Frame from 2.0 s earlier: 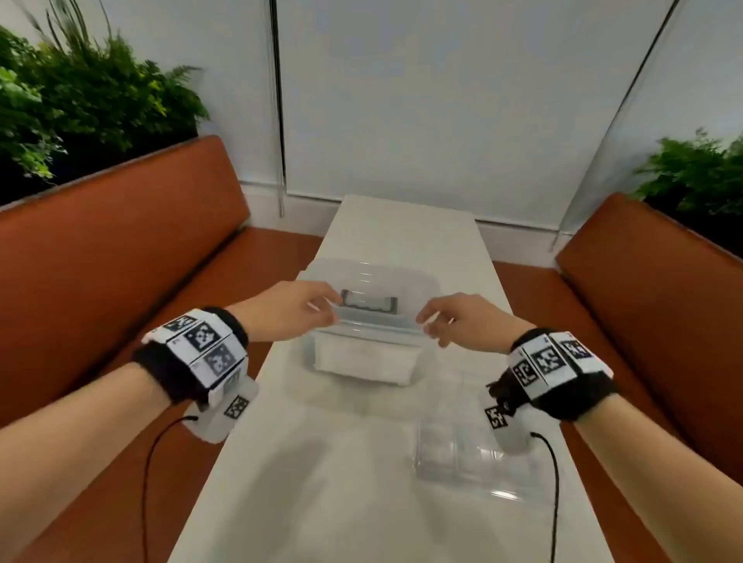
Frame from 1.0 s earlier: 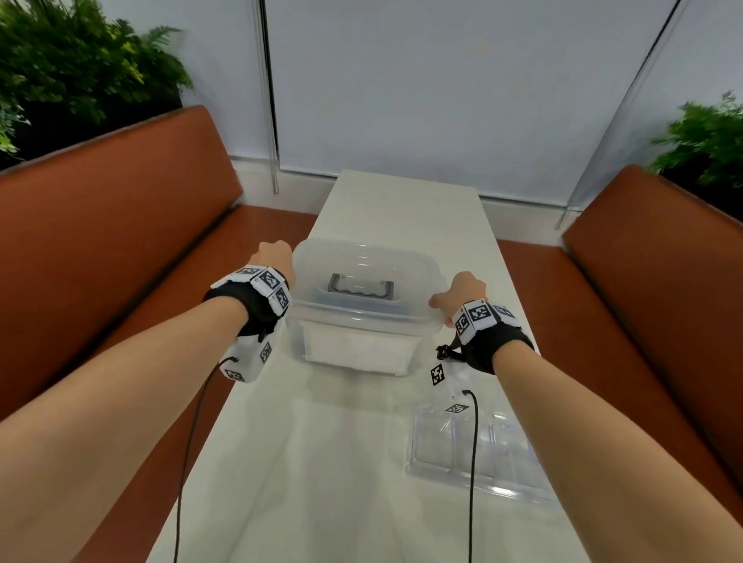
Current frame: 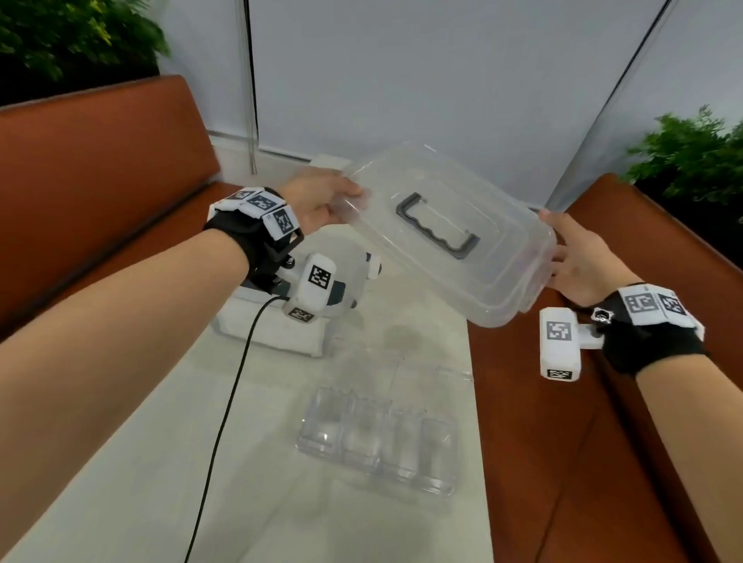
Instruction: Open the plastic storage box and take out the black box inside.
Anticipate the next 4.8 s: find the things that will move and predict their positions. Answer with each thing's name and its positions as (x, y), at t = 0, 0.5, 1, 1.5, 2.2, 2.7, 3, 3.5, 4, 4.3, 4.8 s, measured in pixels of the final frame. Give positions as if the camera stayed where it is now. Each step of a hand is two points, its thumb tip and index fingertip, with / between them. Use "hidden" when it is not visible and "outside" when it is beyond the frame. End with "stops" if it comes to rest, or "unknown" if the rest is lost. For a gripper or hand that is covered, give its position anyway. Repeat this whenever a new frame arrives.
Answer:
clear plastic lid with gray handle: (445, 232) (476, 291) (428, 325) (409, 326) (395, 325) stops
black box with hinged lid: (338, 294) (338, 294) (338, 294) (338, 294) (338, 294) (338, 294) (262, 276) (264, 273) (249, 265) (236, 260) (240, 253)
left hand: (358, 192)/(356, 182) (384, 284)/(361, 278) (358, 299)/(341, 287) (357, 297)/(339, 298) (222, 251)/(209, 231) (202, 259)/(198, 230) (206, 257)/(202, 228) (210, 262)/(205, 230) stops
right hand: (539, 217)/(528, 220) (525, 309)/(530, 303) (484, 368)/(486, 341) (464, 367)/(468, 354) (330, 253)/(329, 251) (319, 295)/(337, 305) (311, 309)/(340, 312) (312, 275)/(344, 270) (312, 271)/(327, 271) (292, 264)/(312, 275) (296, 257)/(308, 263)

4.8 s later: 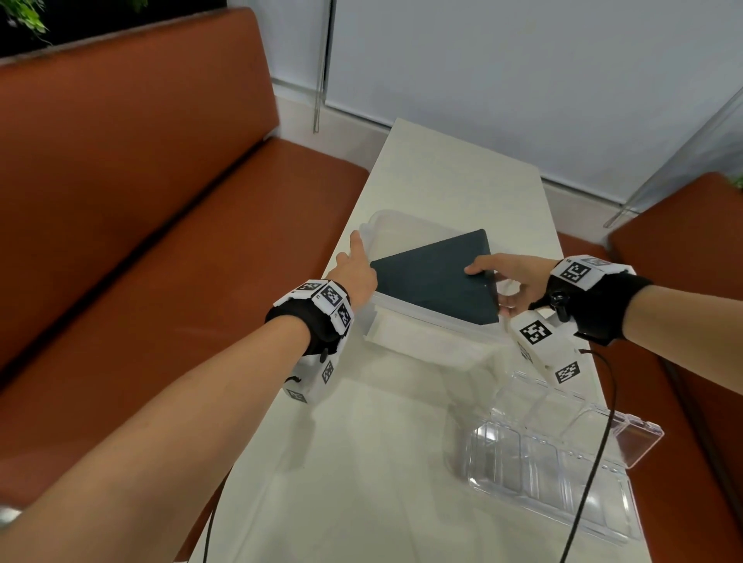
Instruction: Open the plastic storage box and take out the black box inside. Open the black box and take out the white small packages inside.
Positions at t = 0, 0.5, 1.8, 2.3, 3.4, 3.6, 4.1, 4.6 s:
black box with hinged lid: (439, 279) (458, 255) (370, 484) (376, 554) (359, 474) (358, 470) (359, 492) (367, 484)
left hand: (368, 276)/(358, 235) (369, 265)/(351, 232) (298, 455)/(312, 427) (290, 517)/(296, 499) (305, 403)/(307, 402) (306, 412)/(300, 405) (321, 407)/(294, 418) (323, 417)/(300, 405)
right hand: (466, 276)/(474, 282) (490, 224)/(503, 238) (429, 501)/(437, 476) (454, 546)/(447, 534) (446, 444)/(451, 430) (451, 461)/(449, 454) (457, 472)/(457, 486) (464, 461)/(469, 442)

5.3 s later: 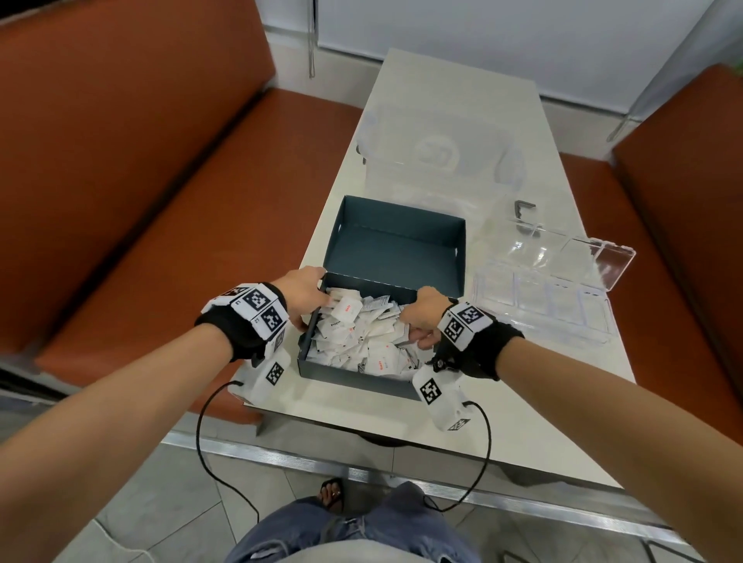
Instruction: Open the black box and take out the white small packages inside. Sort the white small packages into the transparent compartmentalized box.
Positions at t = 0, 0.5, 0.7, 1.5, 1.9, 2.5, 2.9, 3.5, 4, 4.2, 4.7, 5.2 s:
bunch of small white packets: hidden (391, 323) (412, 314) (455, 224) (502, 218) (522, 208) (498, 211) (491, 219) (489, 224) (487, 225) (481, 224) (479, 225)
small white packet: hidden hidden hidden hidden hidden (553, 238) (539, 270) (503, 290) (490, 294) (489, 293) (493, 290) (495, 295)
left hand: (328, 301)/(327, 279) (331, 299)/(329, 278) (334, 281)/(320, 252) (460, 212)/(482, 203) (517, 222)/(520, 211) (540, 211)/(531, 211) (507, 212)/(498, 213) (500, 220)/(492, 222) (498, 226)/(491, 228) (495, 226)/(487, 227) (488, 225)/(480, 225) (487, 226)/(480, 227)
right hand: (404, 321)/(406, 319) (381, 321)/(398, 311) (407, 316)/(417, 314) (464, 220)/(474, 196) (514, 223)/(523, 187) (542, 232)/(548, 215) (532, 279)/(529, 264) (508, 278)/(496, 273) (487, 298)/(479, 281) (489, 301)/(485, 282) (490, 281)/(481, 277) (493, 277)/(483, 276)

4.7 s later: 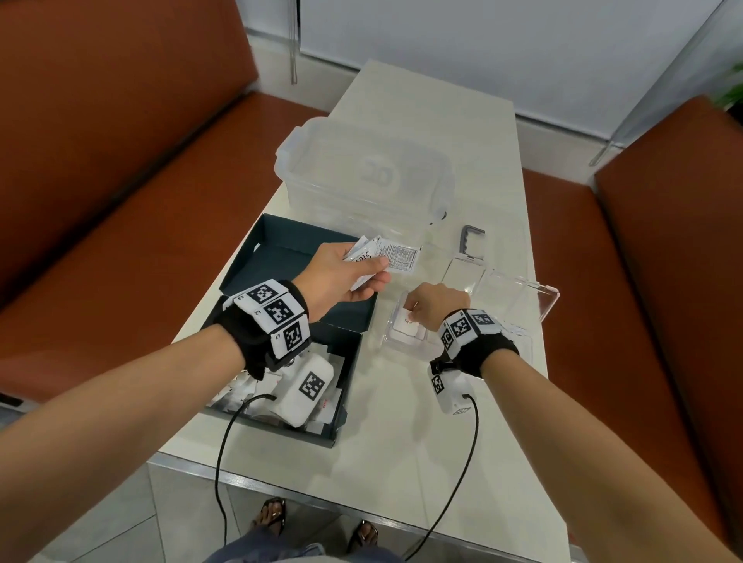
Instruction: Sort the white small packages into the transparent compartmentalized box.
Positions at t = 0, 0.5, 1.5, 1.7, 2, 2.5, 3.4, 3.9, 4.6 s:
bunch of small white packets: (382, 257) (379, 258) (376, 252) (388, 251) (414, 260) (425, 272) (404, 274) (412, 288) (412, 272)
white Stevia packet: hidden hidden (403, 258) (420, 260) (454, 271) (475, 290) (434, 334) (443, 347) (443, 347)
left hand: (386, 258)/(385, 257) (384, 260)/(384, 259) (390, 258)/(389, 257) (408, 258)/(405, 261) (431, 256)/(432, 265) (438, 278)/(434, 278) (417, 278)/(417, 279) (412, 263)/(429, 281) (413, 265)/(419, 266)
right hand: (412, 312)/(405, 307) (415, 309)/(407, 306) (418, 273)/(413, 275) (435, 235)/(425, 243) (460, 269)/(459, 253) (496, 281)/(485, 283) (440, 333)/(435, 325) (438, 263)/(435, 264) (469, 284)/(470, 281)

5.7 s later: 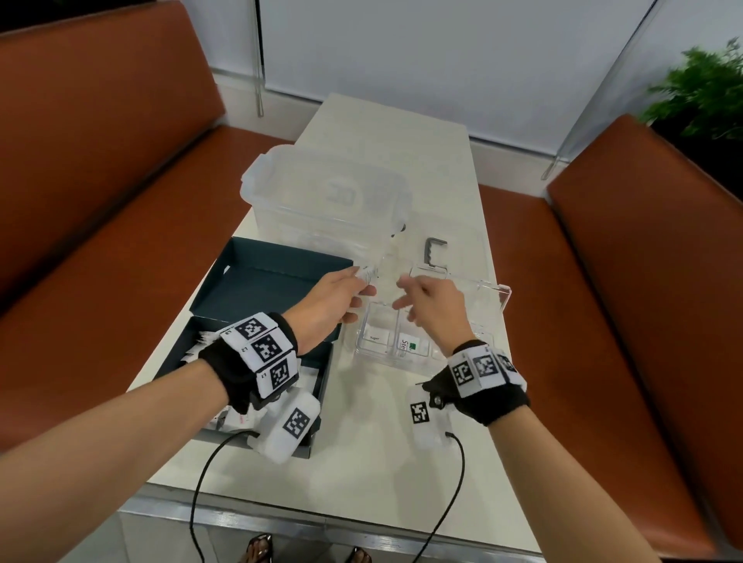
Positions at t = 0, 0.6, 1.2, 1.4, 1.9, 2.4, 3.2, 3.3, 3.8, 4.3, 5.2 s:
bunch of small white packets: (365, 275) (401, 287) (420, 293) (418, 324) (415, 333) (411, 341) stops
bunch of small white packets: hidden hidden hidden hidden hidden hidden hidden hidden (253, 352) (282, 290) (386, 276)
left hand: (363, 277)/(375, 272) (393, 290)/(405, 278) (403, 289)/(405, 282) (390, 292)/(396, 286) (370, 298)/(378, 291) (327, 278)/(337, 271) (191, 338)/(196, 305) (187, 338)/(196, 306) (190, 336)/(197, 316) (236, 245)/(246, 245) (408, 277)/(411, 277)
right hand: (404, 274)/(397, 290) (412, 274)/(404, 269) (430, 279)/(425, 273) (425, 304)/(420, 303) (418, 338)/(412, 330) (392, 280)/(378, 280) (269, 369)/(238, 349) (267, 368)/(238, 349) (261, 340)/(262, 348) (297, 288)/(290, 281) (430, 278)/(432, 273)

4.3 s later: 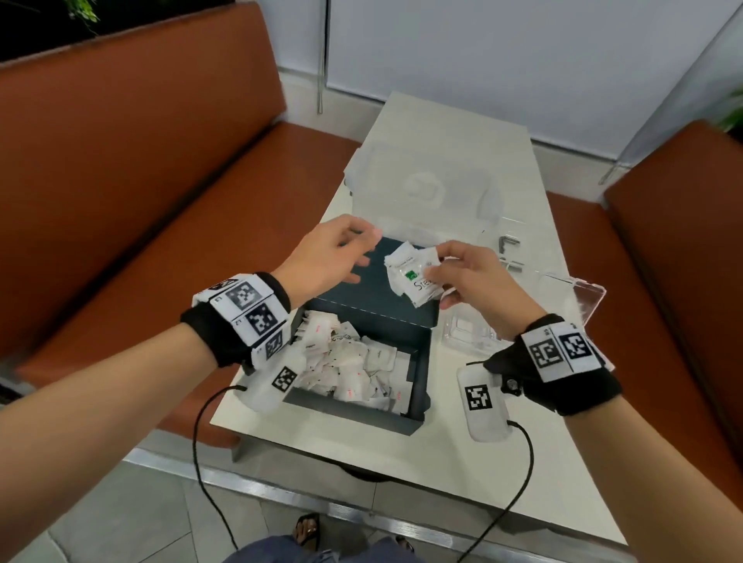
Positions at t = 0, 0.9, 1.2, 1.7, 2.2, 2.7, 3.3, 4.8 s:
bunch of small white packets: (412, 273) (502, 267) (485, 270) (476, 274) (471, 276) (471, 273) (477, 276) (492, 285)
white Stevia packet: hidden (550, 276) (542, 300) (505, 335) (501, 332) (516, 335) stops
small white packet: hidden hidden hidden hidden hidden (491, 285) (555, 279) (484, 327)
left hand: (378, 229)/(377, 230) (527, 268)/(525, 269) (499, 266)/(497, 268) (489, 272)/(488, 273) (483, 274)/(483, 274) (481, 275)/(490, 279) (488, 278)/(495, 279) (508, 286)/(505, 287)
right hand: (426, 272)/(421, 265) (545, 271)/(543, 267) (552, 290)/(543, 288) (514, 320)/(506, 320) (501, 333)/(498, 318) (507, 282)/(500, 278) (562, 273)/(549, 268) (549, 296)/(536, 295)

